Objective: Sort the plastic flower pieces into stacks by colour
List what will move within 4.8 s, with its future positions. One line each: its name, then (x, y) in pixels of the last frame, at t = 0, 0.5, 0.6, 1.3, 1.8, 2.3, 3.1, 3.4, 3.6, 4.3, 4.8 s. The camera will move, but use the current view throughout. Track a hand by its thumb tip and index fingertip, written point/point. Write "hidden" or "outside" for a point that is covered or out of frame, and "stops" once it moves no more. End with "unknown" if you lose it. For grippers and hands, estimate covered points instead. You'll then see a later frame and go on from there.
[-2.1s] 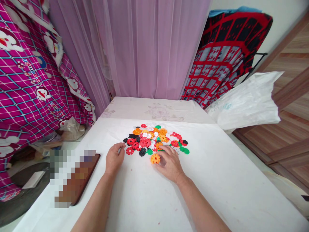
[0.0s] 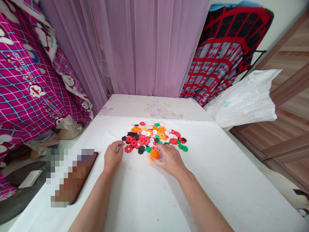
orange plastic flower piece: (163, 137) (163, 137) (163, 137) (163, 136) (159, 149) (154, 154) hidden hidden hidden hidden hidden
right hand: (156, 157)/(155, 150) (156, 159)/(154, 151) (156, 159)/(154, 151) (161, 138)/(160, 134) (159, 154)/(157, 143) (156, 160)/(152, 149) (160, 137)/(157, 132) (157, 143)/(154, 143) (163, 142)/(160, 144) (161, 139)/(161, 133) (163, 141)/(165, 133)

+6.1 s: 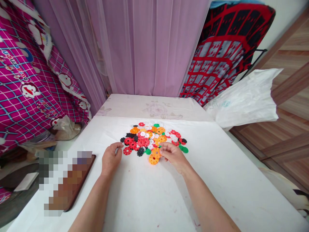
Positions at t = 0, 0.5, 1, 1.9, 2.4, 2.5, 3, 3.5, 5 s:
orange plastic flower piece: hidden hidden hidden hidden hidden hidden (162, 138) (161, 138) (154, 158)
right hand: (158, 152)/(159, 146) (161, 153)/(159, 148) (157, 165)/(154, 155) (149, 165)/(153, 151) (151, 161)/(153, 153) (150, 162)/(152, 152) (156, 149)/(157, 146) (161, 140)/(161, 136) (165, 168)/(160, 171)

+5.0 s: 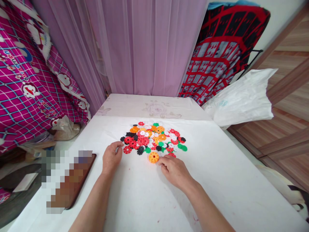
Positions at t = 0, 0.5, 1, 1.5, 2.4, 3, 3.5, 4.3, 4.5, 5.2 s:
orange plastic flower piece: (162, 137) (162, 137) (162, 137) (162, 138) (154, 155) (153, 156) (153, 156) hidden hidden hidden
right hand: (165, 166)/(160, 169) (154, 163)/(155, 145) (153, 162)/(154, 146) (162, 143)/(158, 144) (157, 154)/(156, 152) (153, 164)/(149, 150) (154, 162)/(149, 150) (164, 141)/(161, 138) (164, 141)/(161, 137) (167, 137)/(165, 138)

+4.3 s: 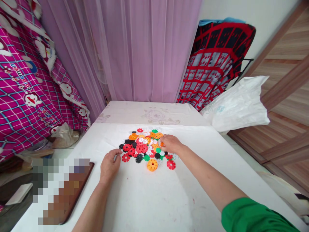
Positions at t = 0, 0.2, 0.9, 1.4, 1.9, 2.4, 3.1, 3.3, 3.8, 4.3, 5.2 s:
orange plastic flower piece: (163, 144) (164, 144) (164, 146) (153, 163) (153, 164) (153, 164) hidden hidden hidden hidden hidden
orange plastic flower piece: hidden hidden hidden hidden (156, 147) (156, 147) (156, 148) (156, 148) (157, 149) (154, 162) (152, 164)
right hand: (163, 148)/(160, 145) (164, 148)/(160, 143) (166, 144)/(164, 144) (155, 159)/(154, 159) (154, 174)/(150, 157) (153, 169)/(152, 158) (158, 152)/(159, 147) (158, 151)/(158, 146) (161, 149)/(160, 149) (157, 159)/(157, 160) (178, 153)/(178, 150)

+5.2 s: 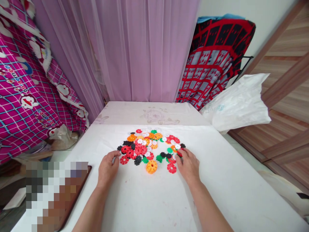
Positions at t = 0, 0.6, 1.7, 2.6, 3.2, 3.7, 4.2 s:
orange plastic flower piece: (173, 148) (173, 148) (173, 149) (152, 166) (152, 166) (152, 166) hidden
right hand: (178, 155)/(178, 151) (175, 152)/(171, 150) (172, 148)/(171, 145) (156, 159)/(156, 160) (150, 170)/(151, 160) stops

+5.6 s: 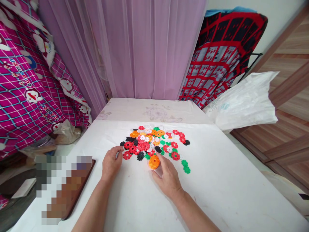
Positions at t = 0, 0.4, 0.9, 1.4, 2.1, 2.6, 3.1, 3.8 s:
right hand: (155, 169)/(156, 153) (155, 169)/(155, 153) (153, 165)/(155, 151) (152, 168)/(156, 153) (157, 172)/(158, 169) (155, 170)/(154, 157) (156, 167)/(154, 159) (169, 137)/(165, 132)

